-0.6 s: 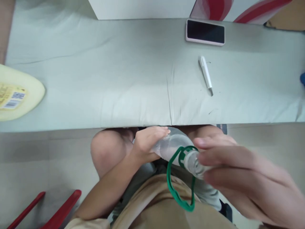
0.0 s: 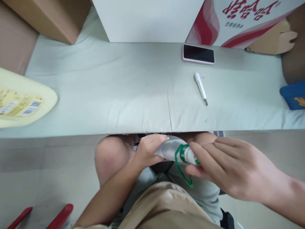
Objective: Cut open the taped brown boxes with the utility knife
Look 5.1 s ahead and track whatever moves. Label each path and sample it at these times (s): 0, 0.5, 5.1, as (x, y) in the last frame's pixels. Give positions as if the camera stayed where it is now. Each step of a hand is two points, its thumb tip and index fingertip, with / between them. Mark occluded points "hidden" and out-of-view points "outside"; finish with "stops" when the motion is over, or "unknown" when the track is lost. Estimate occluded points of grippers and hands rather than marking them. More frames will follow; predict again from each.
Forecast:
clear plastic bottle with green handle: (174, 150) (178, 158) hidden
left hand: (171, 153)/(170, 140) (169, 154)/(174, 147) unknown
right hand: (186, 168)/(200, 162) (189, 165)/(208, 163) (130, 112)/(129, 114)

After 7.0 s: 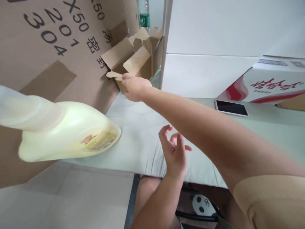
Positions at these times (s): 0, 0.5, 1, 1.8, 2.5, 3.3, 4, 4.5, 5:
small taped brown box: (131, 67) (161, 107) (215, 144) (217, 128) (208, 138) (207, 137) (206, 139) (205, 139) (207, 108)
left hand: (177, 131)/(169, 127) (139, 150)/(147, 148) unknown
right hand: (128, 93)/(125, 91) (200, 124)/(191, 123) (267, 156)/(277, 163) (249, 139)/(273, 122) (259, 152)/(242, 145) (248, 146)/(240, 141) (249, 150)/(237, 146) (255, 144)/(239, 132) (277, 144)/(245, 123)

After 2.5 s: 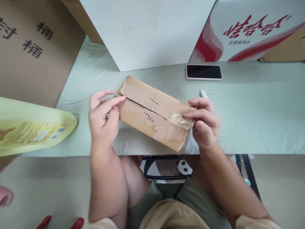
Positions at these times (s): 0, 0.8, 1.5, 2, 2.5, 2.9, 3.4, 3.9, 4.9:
small taped brown box: (153, 114) (155, 114) (152, 117) (154, 117) (154, 79) (176, 104) (163, 110) (159, 118) (164, 124)
white utility knife: (204, 95) (204, 95) (204, 95) (204, 95) (204, 95) (204, 95) (204, 95) (206, 99) (245, 97)
left hand: (114, 107)/(123, 97) (113, 125)/(117, 102) (101, 109)/(125, 100) (104, 109)/(125, 99) (93, 103)/(117, 100) (142, 115)/(147, 131) (120, 101)/(120, 101) (116, 113)/(117, 100) (137, 119)/(139, 100)
right hand: (197, 122)/(184, 117) (192, 117)/(187, 112) (190, 121)/(185, 119) (197, 114)/(189, 103) (211, 111)/(194, 90) (208, 115)/(206, 98) (180, 118)/(175, 110) (206, 102)/(207, 98) (249, 86)/(239, 97)

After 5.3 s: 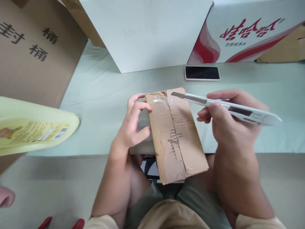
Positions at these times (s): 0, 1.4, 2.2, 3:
white utility knife: (231, 109) (206, 127) (205, 128) (240, 106)
left hand: (153, 128)/(150, 112) (154, 129)/(152, 113) (153, 128)/(153, 113) (122, 95)/(117, 100)
right hand: (204, 102)/(203, 100) (187, 118)/(180, 114) (188, 120)/(182, 118) (223, 98)/(219, 91)

